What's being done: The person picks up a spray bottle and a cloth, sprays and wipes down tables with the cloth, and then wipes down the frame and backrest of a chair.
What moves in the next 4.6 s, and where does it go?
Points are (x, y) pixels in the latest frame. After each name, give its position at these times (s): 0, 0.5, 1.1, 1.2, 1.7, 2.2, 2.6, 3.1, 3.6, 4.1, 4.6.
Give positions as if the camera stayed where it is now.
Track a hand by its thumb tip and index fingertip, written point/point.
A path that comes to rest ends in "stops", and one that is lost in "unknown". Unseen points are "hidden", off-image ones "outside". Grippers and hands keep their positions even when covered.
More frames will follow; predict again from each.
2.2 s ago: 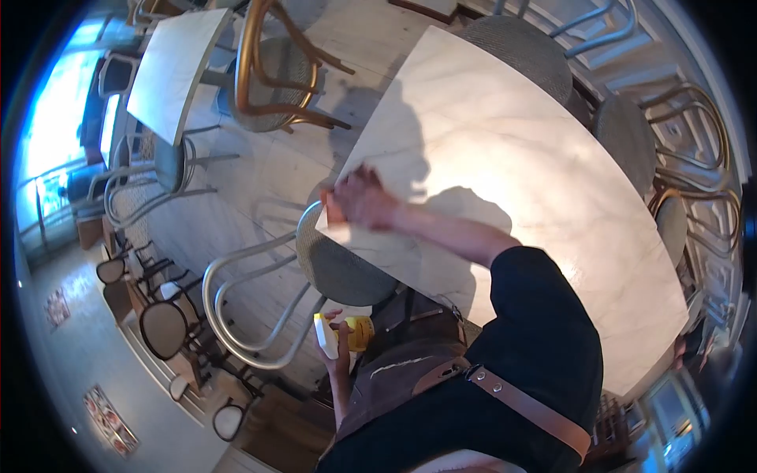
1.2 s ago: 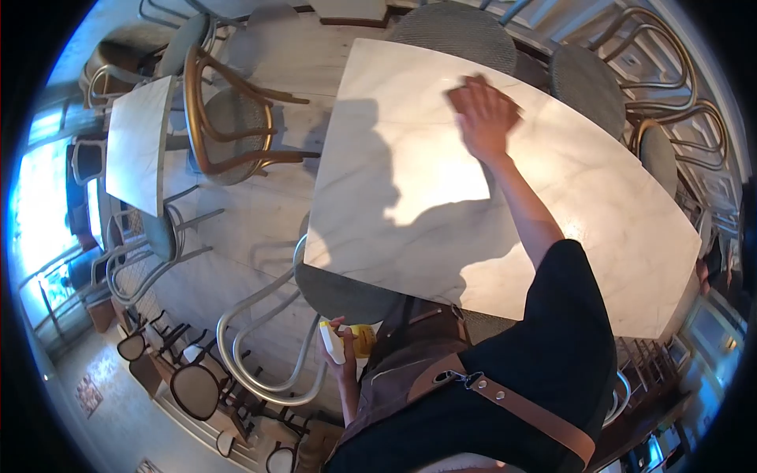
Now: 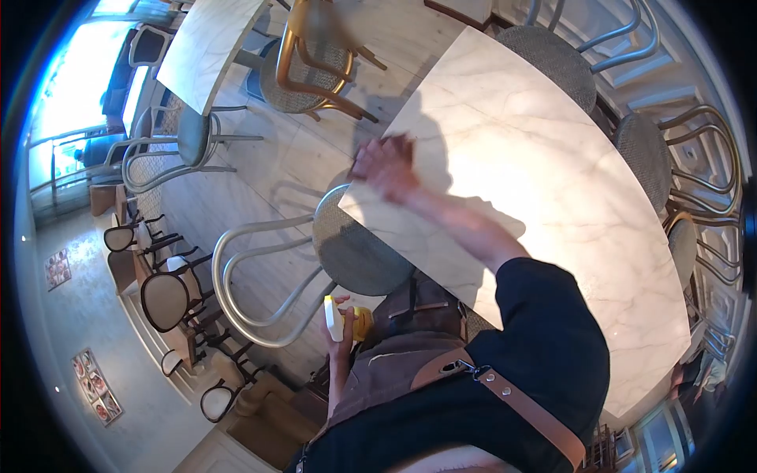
brown cleaning cloth: (383, 156) (400, 117) (452, 74) (498, 65) (637, 248) (451, 190) (617, 232) (545, 321) (420, 229) (575, 337) (423, 187)
yellow spray bottle: (351, 322) (344, 336) (344, 336) (344, 334) (355, 312) (359, 309) (354, 313) (333, 324) (324, 331) (389, 282) (342, 313)
left hand: (351, 309)/(341, 301) (341, 324)/(332, 318) (343, 323)/(335, 315) (344, 322)/(336, 313) (360, 301)/(353, 289) (367, 299)/(361, 287) (359, 305)/(354, 294) (332, 320)/(327, 311) (324, 327)/(317, 319) (399, 292)/(396, 279) (348, 314)/(342, 304)
right hand: (371, 172)/(363, 155) (372, 135)/(380, 127) (432, 90)/(437, 68) (469, 72)/(480, 52) (632, 226)/(646, 231) (440, 212)/(440, 189) (598, 217)/(615, 212) (529, 320)/(545, 312) (400, 244)/(409, 221) (570, 320)/(585, 326) (403, 206)/(404, 184)

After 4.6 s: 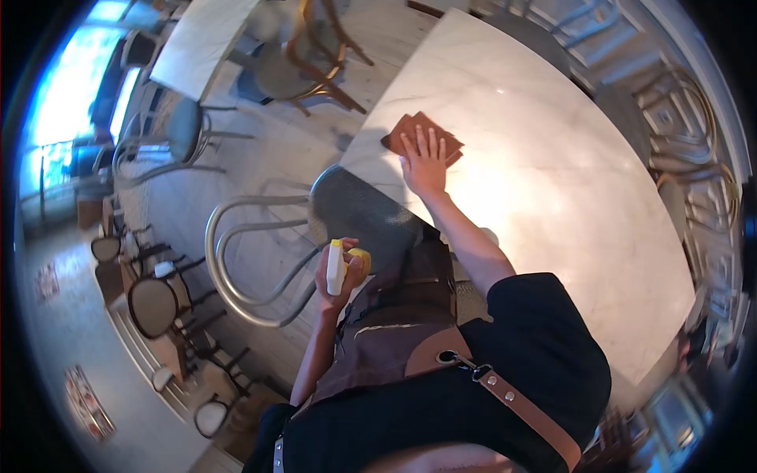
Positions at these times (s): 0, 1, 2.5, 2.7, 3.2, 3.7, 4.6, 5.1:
brown cleaning cloth: (422, 140) (375, 260) (281, 192) (256, 191) (220, 275) (228, 285) (287, 314) (276, 317)
yellow spray bottle: (349, 265) (230, 347) (141, 158) (155, 109) (187, 69) stops
silver bentwood chair with grey seat: (317, 234) (317, 234) (323, 223) (300, 214) (282, 217) (281, 225) (288, 255) (282, 258)
left hand: (356, 259)/(350, 249) (207, 346)/(201, 335) (138, 145)/(136, 138) (152, 95)/(153, 88) (183, 52)/(181, 45) (183, 71)/(171, 68) (220, 293)/(232, 277) (224, 284)/(233, 263)
right hand: (403, 160)/(404, 137) (381, 256)/(377, 244) (284, 185)/(284, 185) (257, 193)/(260, 189) (215, 268)/(221, 268) (223, 283)/(231, 286) (295, 319)/(292, 314) (273, 315)/(277, 316)

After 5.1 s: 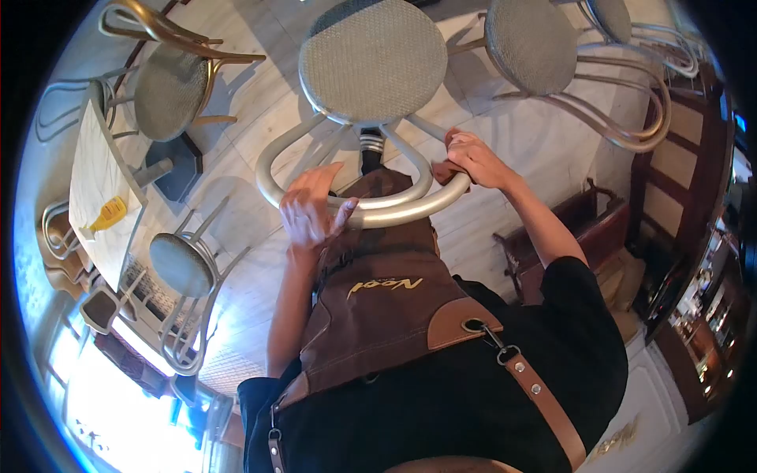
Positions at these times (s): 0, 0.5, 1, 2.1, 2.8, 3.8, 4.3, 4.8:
brown cleaning cloth: (450, 166) (441, 167) (368, 214) (316, 205) (306, 166) (335, 137) (336, 135) (298, 195)
silver bentwood chair with grey seat: (369, 118) (366, 144) (380, 194) (363, 139) (359, 118) (356, 123) (354, 124) (343, 137)
left hand: (361, 197)/(336, 165) (347, 188)/(328, 170) (363, 229)/(334, 219) (365, 225)/(332, 232) unknown
right hand: (445, 164)/(447, 170) (446, 167)/(442, 163) (383, 227)/(382, 207) (298, 189)/(301, 213) (301, 154)/(290, 155) (326, 129)/(320, 132) (333, 127)/(323, 129) (282, 180)/(276, 195)

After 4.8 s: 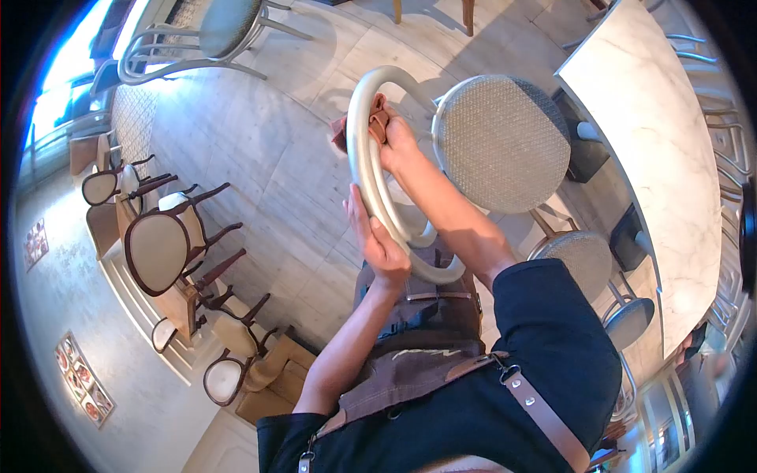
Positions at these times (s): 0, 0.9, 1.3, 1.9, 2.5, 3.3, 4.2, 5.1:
brown cleaning cloth: (367, 123) (429, 201) (434, 179) (430, 181) (426, 180) (397, 215) (344, 175) (427, 101)
silver bentwood chair with grey seat: (450, 156) (456, 163) (450, 159) (449, 162) (448, 162) (448, 184) (446, 175) (455, 154)
left hand: (371, 218)/(351, 188) (376, 222)/(352, 192) (373, 221)/(349, 191) (376, 222)/(351, 190) (373, 221)/(348, 191) (344, 213)/(337, 183) (330, 214)/(338, 177) (378, 201)/(338, 182)
right hand: (377, 101)/(360, 100) (433, 194)/(424, 191) (427, 179)/(426, 173) (433, 175)/(424, 174) (429, 173)/(422, 170) (395, 257)/(396, 218) (359, 226)/(339, 194) (432, 96)/(424, 95)

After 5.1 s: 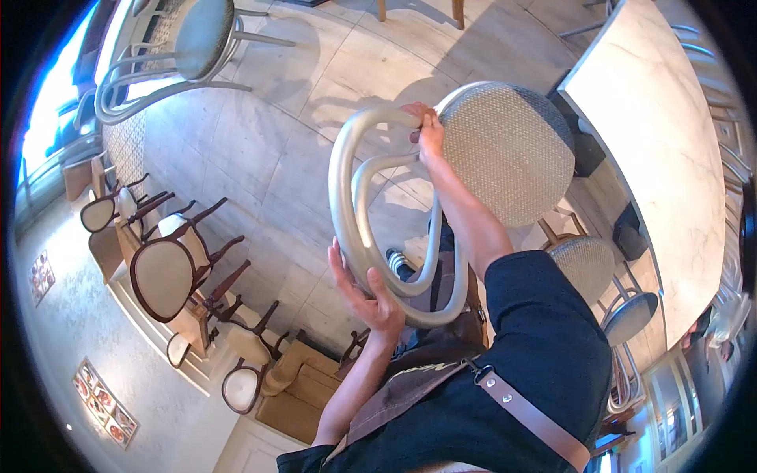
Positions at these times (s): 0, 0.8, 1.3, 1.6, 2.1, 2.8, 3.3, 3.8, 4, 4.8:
brown cleaning cloth: (419, 118) (428, 308) (515, 262) (558, 210) (550, 192) (468, 220) (451, 196) (426, 203) (439, 194) (378, 155)
silver bentwood chair with grey seat: (452, 177) (455, 205) (466, 200) (454, 178) (453, 181) (451, 189) (466, 179) stops
left hand: (372, 270)/(329, 250) (391, 254)/(379, 219) (384, 243)/(388, 235) (376, 253)/(338, 227) (376, 254)/(329, 232) (377, 256)/(332, 231) (323, 279)/(331, 257) (330, 290)/(345, 274) stops
right hand: (424, 113)/(415, 110) (426, 324)/(436, 311) (534, 253)/(537, 244) (564, 189)/(580, 190) (548, 177)/(568, 171) (470, 231)/(463, 222) (438, 202)/(432, 194) (430, 214)/(429, 217) (439, 208)/(437, 212) (387, 173)/(377, 150)

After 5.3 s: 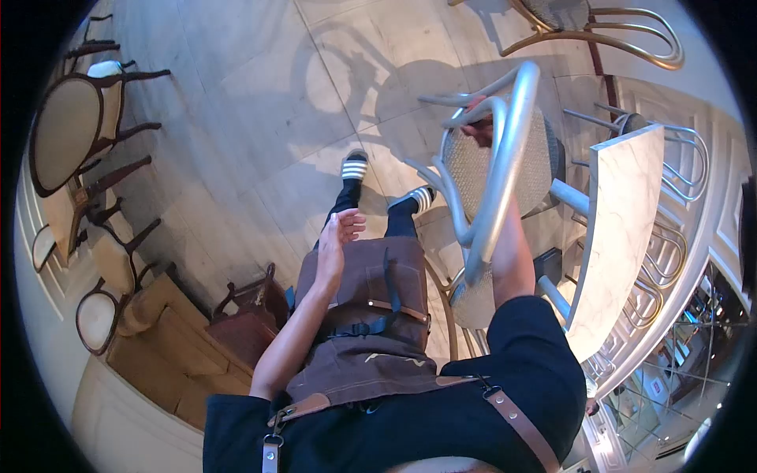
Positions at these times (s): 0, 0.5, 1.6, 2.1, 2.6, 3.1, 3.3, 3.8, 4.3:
brown cleaning cloth: (477, 122) (495, 108) (483, 318) (495, 330) (484, 431) (483, 421) (498, 402) (493, 403) (486, 408)
silver bentwood chair with grey seat: (491, 163) (491, 163) (501, 212) (508, 216) (507, 206) stops
left hand: (334, 214)/(357, 211) (336, 215)/(359, 206) (507, 259)/(504, 251) (516, 290)/(508, 254) (467, 370)/(462, 346) (455, 413)/(475, 402) (455, 421)/(474, 413) (470, 417)/(483, 404) (470, 413)/(483, 404)
right hand: (489, 131)/(487, 118) (510, 97)/(500, 96) (515, 310)/(509, 302) (529, 323)/(523, 314) (483, 427)/(493, 429) (474, 411)/(484, 409) (493, 402)/(497, 397) (488, 405)/(489, 402) (478, 412)/(480, 409)

